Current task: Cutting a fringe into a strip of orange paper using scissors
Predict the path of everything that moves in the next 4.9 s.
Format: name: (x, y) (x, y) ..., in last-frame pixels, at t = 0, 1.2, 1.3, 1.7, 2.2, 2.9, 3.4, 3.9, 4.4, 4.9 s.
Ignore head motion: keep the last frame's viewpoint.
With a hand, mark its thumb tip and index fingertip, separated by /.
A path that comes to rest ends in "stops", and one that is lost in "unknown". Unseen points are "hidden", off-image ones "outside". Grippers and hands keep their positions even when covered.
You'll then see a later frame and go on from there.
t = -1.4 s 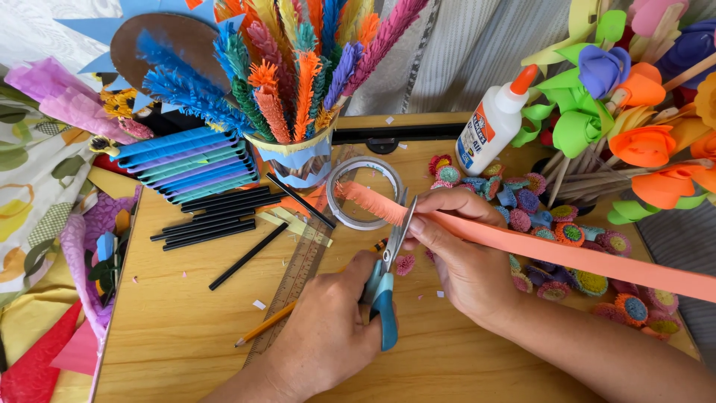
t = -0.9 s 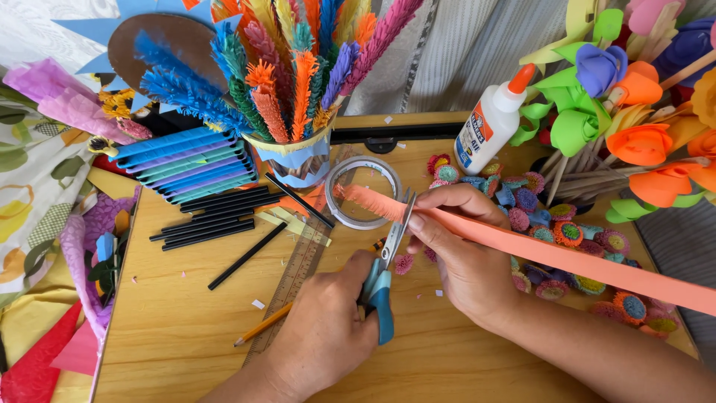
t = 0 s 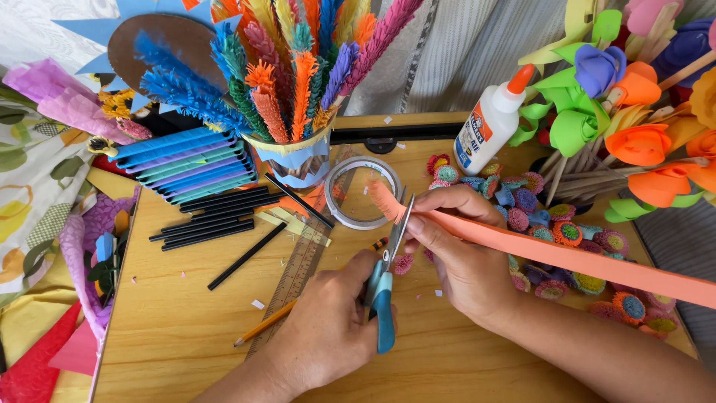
orange paper strip: (531, 247) (530, 245) (532, 247) (537, 247) (550, 247) (540, 244) (543, 246) (542, 247) (542, 251) (544, 253)
left hand: (387, 312)/(374, 296) (389, 312)/(377, 293) (381, 314)/(376, 295) (390, 311)/(376, 291) (384, 314)/(383, 287) (389, 311)/(379, 294) (375, 315)/(377, 297) (372, 314)/(383, 287) (367, 316)/(382, 280) (369, 316)/(385, 281)

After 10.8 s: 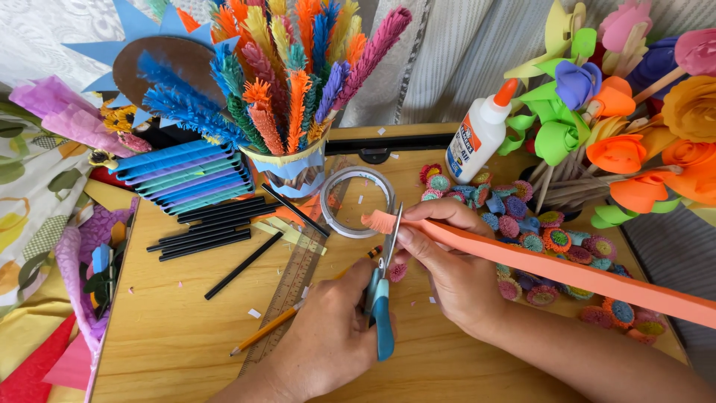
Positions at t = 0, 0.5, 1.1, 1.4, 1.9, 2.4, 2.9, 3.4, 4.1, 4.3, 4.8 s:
left hand: (380, 324)/(377, 302) (376, 321)/(375, 301) (364, 321)/(368, 293) (371, 318)/(372, 300) (363, 321)/(367, 297) (375, 323)/(373, 301) (379, 324)/(378, 302) (381, 325)/(378, 306) (377, 323)/(375, 301) (368, 322)/(371, 302) (365, 322)/(371, 294)

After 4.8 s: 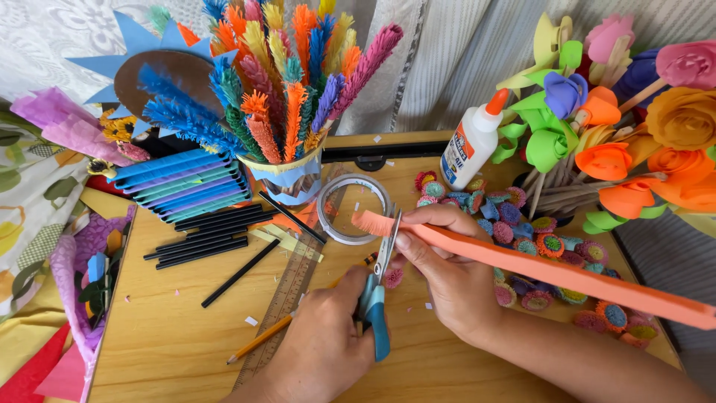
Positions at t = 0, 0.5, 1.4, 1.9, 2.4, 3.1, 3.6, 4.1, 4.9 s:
left hand: (361, 331)/(366, 303) (360, 330)/(366, 303) (367, 332)/(374, 303) (370, 336)/(375, 309) (370, 331)/(370, 311) (372, 334)/(383, 304) (395, 324)/(375, 312) (364, 331)/(370, 299) (362, 332)/(369, 307)

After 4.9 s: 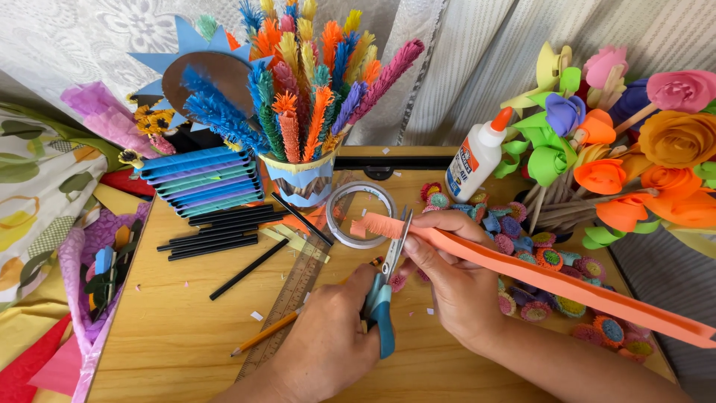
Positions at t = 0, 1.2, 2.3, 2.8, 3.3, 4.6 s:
blue-handled scissors: (384, 283) (384, 283) (385, 286) (385, 285) (385, 285) (364, 300)
orange paper strip: (531, 274) (529, 273) (527, 267) (527, 269) (528, 271) (544, 231)
left hand: (365, 328)/(373, 304) (368, 327)/(375, 300) (407, 323)/(381, 309) (371, 330)/(372, 313) (375, 329)/(371, 310) (325, 326)/(317, 314)
right hand: (410, 241)/(416, 228) (410, 242)/(416, 226) (409, 244)/(416, 227) (412, 243)/(417, 225) (412, 243)/(419, 226) (443, 203)/(454, 192)

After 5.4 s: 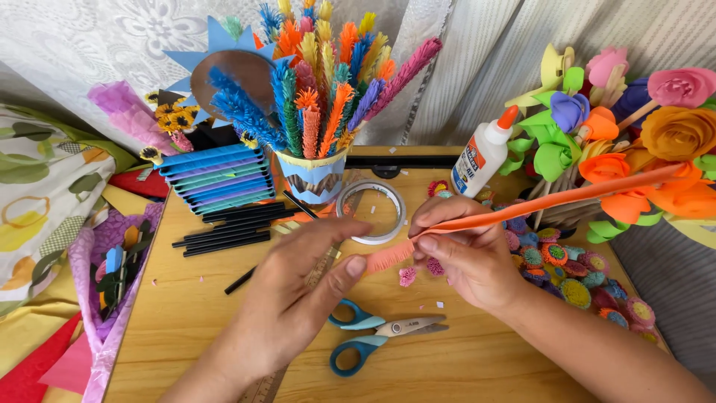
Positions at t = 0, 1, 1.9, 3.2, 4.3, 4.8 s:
orange paper strip: (515, 210) (514, 207) (485, 256) (475, 264) (478, 267) (494, 257)
left hand: (360, 260)/(371, 230) (340, 245)/(336, 221) (375, 274)/(377, 277) (379, 277)/(379, 278) (371, 274)/(371, 272) (362, 331)/(356, 323)
right hand: (424, 243)/(426, 226) (438, 216)/(442, 197) (398, 278)/(392, 261) (395, 279)/(384, 265) (389, 270)/(385, 267) (405, 234)/(400, 232)

